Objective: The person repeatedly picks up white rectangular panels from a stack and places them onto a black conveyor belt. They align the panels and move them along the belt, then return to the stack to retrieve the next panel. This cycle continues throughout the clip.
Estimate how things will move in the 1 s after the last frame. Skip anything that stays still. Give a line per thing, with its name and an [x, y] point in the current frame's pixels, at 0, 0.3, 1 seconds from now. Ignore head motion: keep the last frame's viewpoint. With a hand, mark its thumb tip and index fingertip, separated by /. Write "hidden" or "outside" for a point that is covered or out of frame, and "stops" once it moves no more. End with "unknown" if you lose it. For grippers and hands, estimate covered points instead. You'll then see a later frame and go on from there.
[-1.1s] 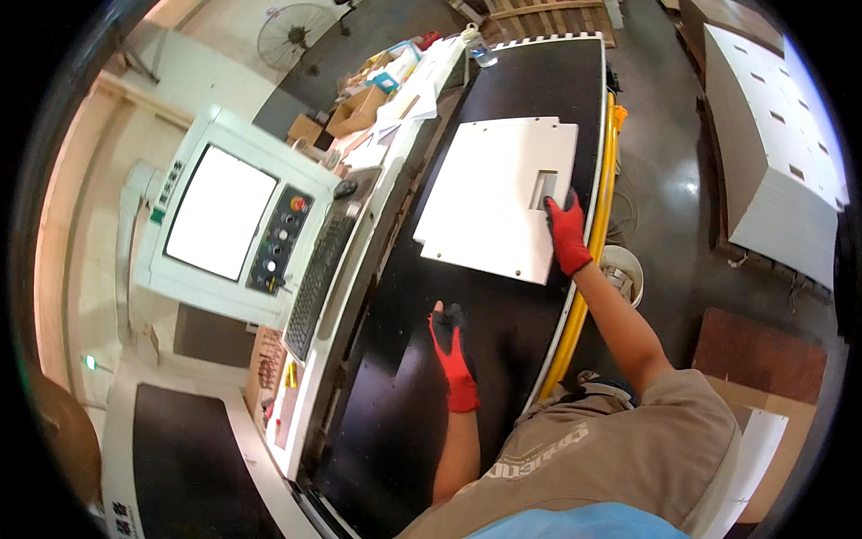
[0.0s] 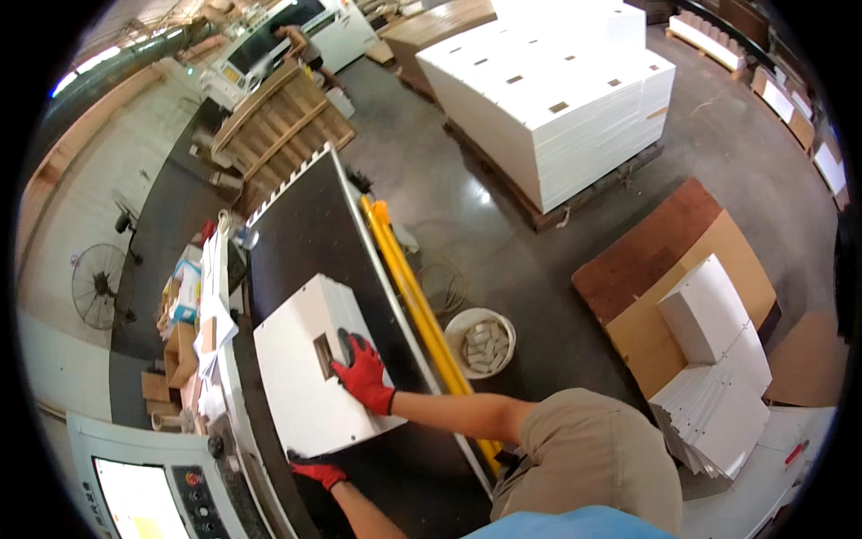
stack of white panels with rectangular cutout: [321, 369] [314, 378] [295, 422]
left hand: [282, 465]/[283, 445] [321, 470]/[301, 468] outside
right hand: [322, 372]/[341, 339] [316, 375]/[331, 342] [297, 391]/[293, 350]

